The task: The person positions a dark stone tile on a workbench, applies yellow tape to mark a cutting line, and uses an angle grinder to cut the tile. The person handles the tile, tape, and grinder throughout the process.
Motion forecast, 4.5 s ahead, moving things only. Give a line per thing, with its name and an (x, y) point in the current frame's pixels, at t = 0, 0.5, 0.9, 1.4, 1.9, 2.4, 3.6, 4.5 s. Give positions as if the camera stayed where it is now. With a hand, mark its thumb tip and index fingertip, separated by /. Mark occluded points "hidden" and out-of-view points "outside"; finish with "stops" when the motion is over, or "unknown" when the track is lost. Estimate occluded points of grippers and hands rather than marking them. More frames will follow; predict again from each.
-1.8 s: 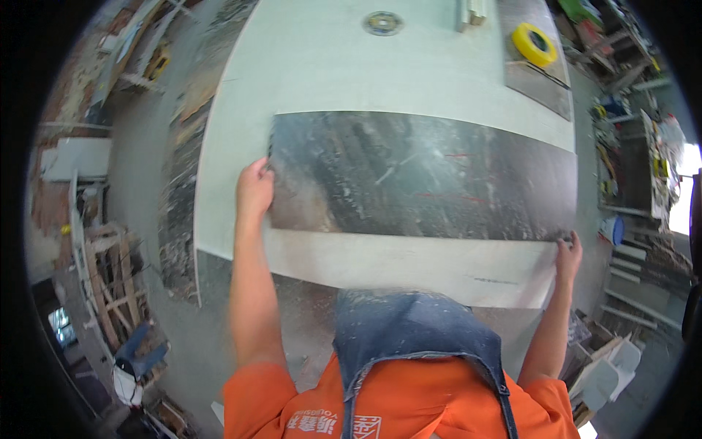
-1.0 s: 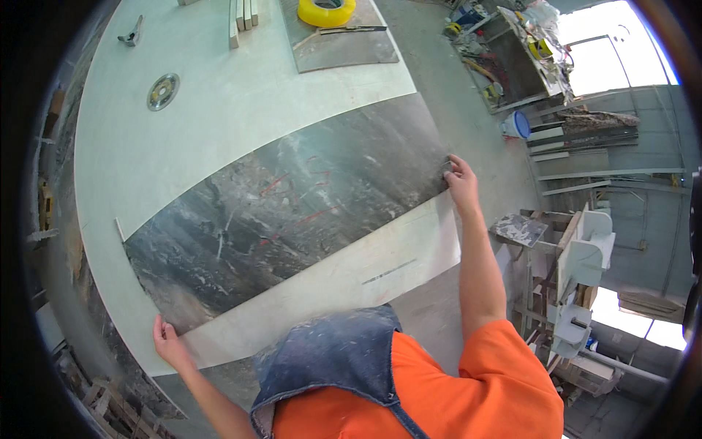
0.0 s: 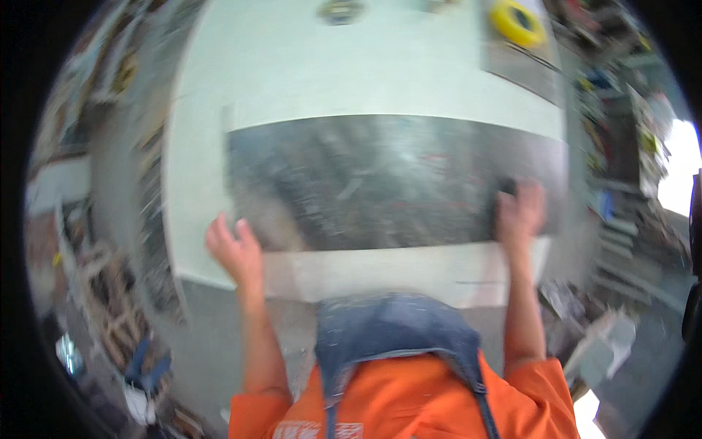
left hand: (242, 222)/(221, 211) (215, 204)/(192, 198) (215, 233)/(210, 223) (229, 239)/(224, 228) (235, 241)/(229, 227) stops
right hand: (501, 196)/(517, 180) (533, 189)/(556, 182) (553, 222)/(559, 208) (557, 222)/(560, 211) stops

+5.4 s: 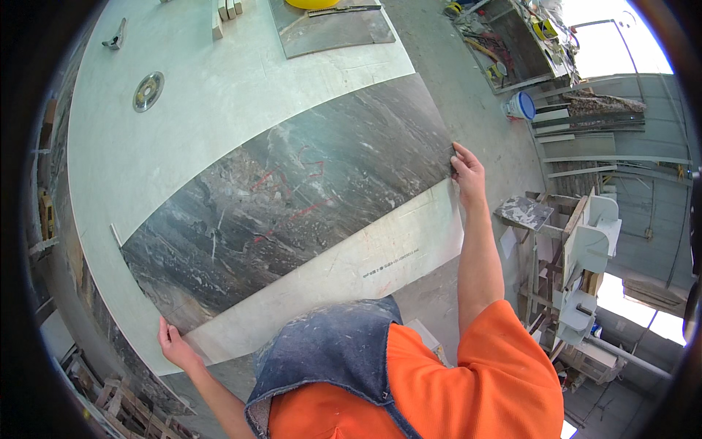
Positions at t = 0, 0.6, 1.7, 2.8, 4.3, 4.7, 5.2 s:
dark marbled stone tile: (285, 200) (285, 200) (285, 200) (272, 206) (247, 215) stops
thin stone strip: (123, 255) (123, 255) (123, 255) hidden (130, 255) (135, 256) (154, 285)
left hand: (171, 327)/(161, 316) (171, 326)/(162, 316) (171, 328)/(162, 317) (178, 324)/(169, 315) (133, 249)/(125, 235) (131, 243)/(123, 213) (147, 268)/(136, 239)
right hand: (452, 158)/(452, 144) (453, 158)/(453, 143) (452, 158)/(453, 144) (462, 156)/(463, 141) (352, 254)/(341, 225) (358, 282)/(355, 257) (323, 281)/(311, 255)

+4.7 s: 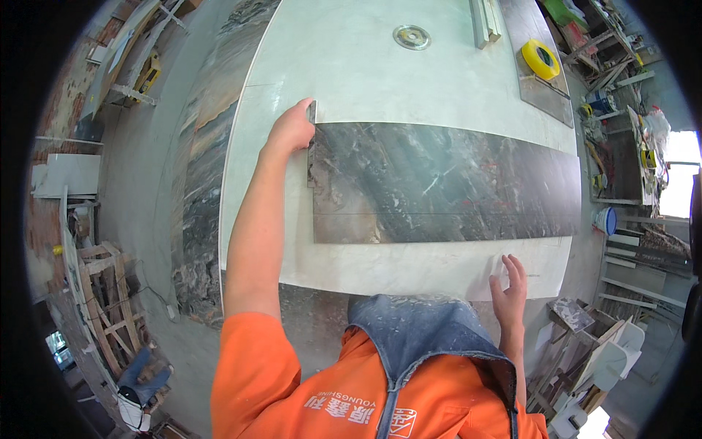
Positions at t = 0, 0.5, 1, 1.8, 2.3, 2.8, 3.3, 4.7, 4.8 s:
thin stone strip: (310, 143) (319, 178) (318, 183) (319, 186) (318, 187) (319, 186) (315, 51) stops
left hand: (304, 132)/(308, 103) (307, 162)/(312, 132) (325, 178)/(308, 173) (329, 181)/(313, 176) (330, 183)/(314, 178) (329, 184)/(313, 176) (308, 242)/(311, 202) (290, 303)/(271, 288) (307, 343)/(283, 335)
right hand: (495, 280)/(506, 258) (479, 264)/(485, 239) (456, 239)/(469, 208) (442, 206)/(454, 178) (434, 210)/(444, 180) (430, 212)/(439, 182) (468, 227)/(485, 205) (521, 75)/(525, 66) (521, 65)/(524, 59)

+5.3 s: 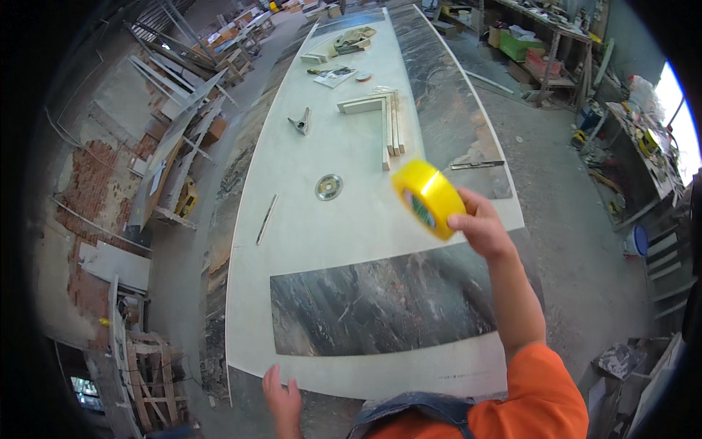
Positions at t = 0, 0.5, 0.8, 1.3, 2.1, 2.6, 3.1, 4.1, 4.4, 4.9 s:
yellow tape roll: (429, 200) (417, 381) (472, 386) (525, 394) (440, 407) (361, 361) (319, 349) (322, 353) stops
left hand: (292, 385)/(277, 370) (379, 403)/(386, 344) (434, 406)/(437, 360) (503, 406)/(512, 389) (425, 423)/(430, 392) (380, 395)/(365, 378) (361, 367)/(334, 364) (365, 369)/(340, 367) stops
right hand: (442, 223)/(430, 199) (476, 405)/(438, 368) (523, 397)/(492, 372) (545, 384)/(522, 374) (450, 409)/(452, 391) (406, 362)/(401, 344) (364, 361)/(347, 350) (372, 359)/(354, 353) (366, 372)/(354, 349) (363, 375)/(355, 349)

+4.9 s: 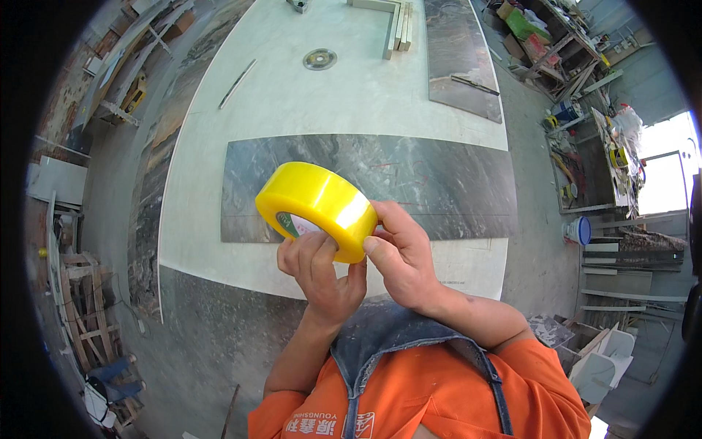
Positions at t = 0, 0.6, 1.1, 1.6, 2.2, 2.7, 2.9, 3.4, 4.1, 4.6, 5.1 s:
yellow tape roll: (317, 212) (317, 214) (317, 215) (317, 213) (317, 214) (303, 208) (299, 209) (304, 206) (284, 205) (285, 205) (280, 199)
left hand: (359, 246)/(338, 236) (361, 247)/(338, 237) (361, 248)/(339, 237) (360, 248)/(338, 236) (359, 248)/(340, 237) (341, 237)/(329, 232) (334, 236)/(325, 234) (341, 238)/(330, 231) (327, 232)/(314, 229) (320, 234)/(311, 230) (327, 233)/(309, 226)
right hand: (365, 244)/(357, 207) (369, 246)/(359, 210) (369, 246)/(359, 210) (370, 245)/(360, 205) (369, 244)/(364, 201) (375, 248)/(375, 242) (373, 244)/(373, 247) (373, 240)/(376, 244) (360, 240)/(358, 236) (363, 238)/(369, 246) (373, 232)/(357, 231)

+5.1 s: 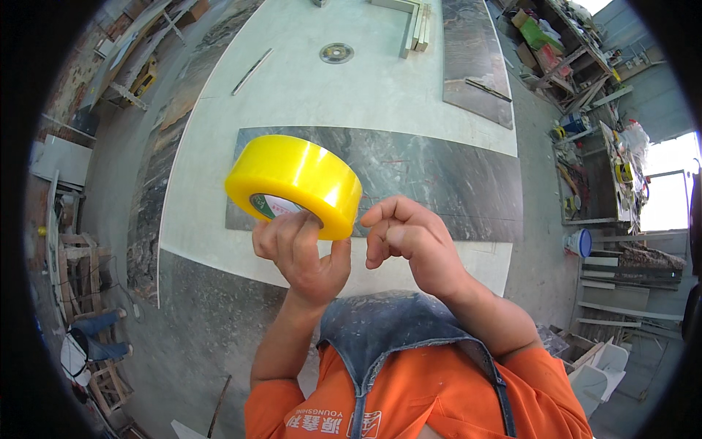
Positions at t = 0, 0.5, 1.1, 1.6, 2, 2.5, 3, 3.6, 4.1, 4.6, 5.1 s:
yellow tape roll: (293, 187) (302, 191) (344, 216) (348, 283) (349, 277) (368, 265) (580, 243) (574, 234) (571, 234) (569, 237) (557, 231)
left hand: (338, 224)/(322, 215) (344, 225)/(328, 218) (360, 251)/(336, 219) (339, 279)/(331, 283) (310, 286)/(307, 278) (294, 270)/(290, 274) (200, 214)/(199, 221) (218, 210)/(216, 217) (219, 209)/(218, 216) (218, 209)/(216, 215) (199, 213)/(198, 219)
right hand: (387, 225)/(370, 223) (376, 217)/(374, 232) (376, 252)/(380, 257) (365, 298)/(363, 277) (350, 312)/(348, 275) (385, 288)/(389, 259) (573, 240)/(582, 240) (565, 225)/(577, 232) (561, 224)/(575, 231) (559, 226)/(572, 233) (546, 226)/(559, 234)

